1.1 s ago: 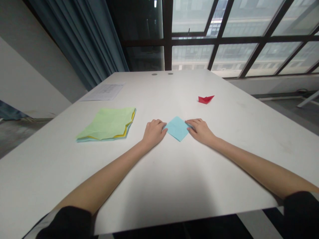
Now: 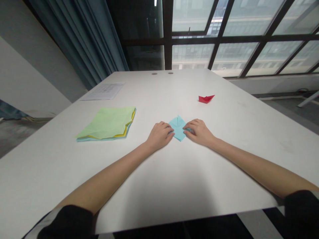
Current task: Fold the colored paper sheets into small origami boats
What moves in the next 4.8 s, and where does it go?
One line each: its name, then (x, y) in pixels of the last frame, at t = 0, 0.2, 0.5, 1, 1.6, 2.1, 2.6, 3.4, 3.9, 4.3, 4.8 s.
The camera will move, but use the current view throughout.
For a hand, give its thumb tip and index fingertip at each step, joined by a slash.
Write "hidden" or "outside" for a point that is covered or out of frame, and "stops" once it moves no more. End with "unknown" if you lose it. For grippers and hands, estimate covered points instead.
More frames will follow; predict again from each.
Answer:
light blue origami paper: (178, 129) (179, 129) (179, 129) (178, 129) (179, 129) (179, 129) (179, 128) (181, 127) (180, 123) (180, 117) (178, 123)
left hand: (174, 134)/(174, 132) (177, 136)/(177, 134) (174, 134)/(172, 134) (168, 129)/(167, 128) (169, 134)/(175, 135) (170, 135)/(174, 134) (169, 129)/(167, 130) (173, 130)/(171, 122) (176, 127)/(171, 121) (173, 127)/(166, 120) (171, 126)/(168, 123)
right hand: (185, 132)/(183, 130) (182, 137)/(180, 130) (182, 137)/(180, 130) (183, 136)/(180, 130) (183, 136)/(180, 129) (188, 137)/(181, 140) (183, 139)/(183, 138) (181, 140)/(181, 133) (186, 129)/(182, 128) (192, 118)/(192, 115) (187, 122)/(188, 121)

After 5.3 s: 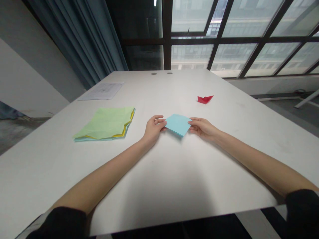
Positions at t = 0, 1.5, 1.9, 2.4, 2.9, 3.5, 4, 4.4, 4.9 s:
light blue origami paper: (178, 125) (176, 130) (177, 131) (176, 132) (176, 131) (177, 133) (177, 133) (178, 132) (184, 123)
left hand: (167, 122)/(163, 118) (163, 129)/(167, 128) (170, 132)/(173, 132) (170, 131)/(170, 132) (168, 129)/(167, 126) (170, 134)/(174, 133) (171, 132)/(173, 130) (171, 131)/(172, 130) (178, 132)/(175, 130)
right hand: (187, 123)/(187, 121) (191, 128)/(185, 128) (186, 131)/(181, 131) (182, 135)/(179, 131) (182, 136)/(179, 132) (182, 135)/(177, 129) (186, 138)/(179, 140) (183, 141)/(181, 141) (184, 135)/(177, 132)

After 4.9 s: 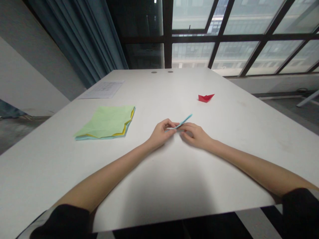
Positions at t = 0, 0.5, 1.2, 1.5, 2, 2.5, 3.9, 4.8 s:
light blue origami paper: (183, 123) (179, 127) (177, 130) (176, 131) (176, 131) (179, 130) (179, 125) (177, 133)
left hand: (177, 131)/(174, 129) (178, 129)/(175, 124) (179, 131)/(175, 125) (175, 130)/(173, 123) (176, 130)/(175, 120) (176, 131)/(176, 121) (174, 127)/(171, 123) (175, 130)/(174, 122)
right hand: (183, 134)/(177, 131) (181, 128)/(181, 125) (179, 135)/(180, 129) (180, 134)/(180, 129) (179, 135)/(178, 129) (180, 132)/(179, 125) (182, 125)/(181, 124) (183, 129)/(179, 126)

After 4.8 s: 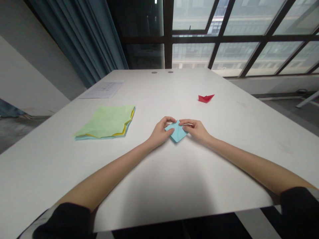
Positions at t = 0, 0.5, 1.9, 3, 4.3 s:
left hand: (175, 130)/(175, 122) (174, 134)/(175, 130) (171, 137)/(172, 134) (171, 132)/(176, 130) (167, 134)/(169, 134)
right hand: (183, 128)/(179, 125) (184, 129)/(179, 127) (182, 138)/(179, 130) (184, 127)/(182, 127) (185, 129)/(182, 128)

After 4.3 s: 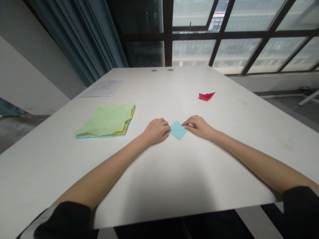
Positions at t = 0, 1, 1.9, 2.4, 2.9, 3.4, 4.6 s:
left hand: (167, 132)/(169, 132) (167, 124)/(170, 123) (169, 126)/(169, 124) (169, 128)/(170, 126) (169, 128)/(171, 128) (171, 132)/(177, 132) (174, 131)/(172, 127)

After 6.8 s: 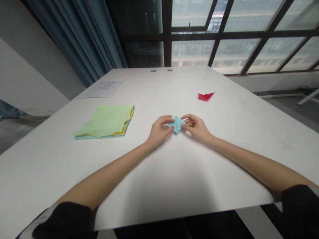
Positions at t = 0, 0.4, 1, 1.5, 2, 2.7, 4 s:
right hand: (181, 126)/(181, 120) (180, 128)/(179, 122) (179, 129)/(179, 127) (180, 125)/(180, 124) (186, 118)/(187, 117) (183, 122)/(183, 122) (178, 129)/(178, 128)

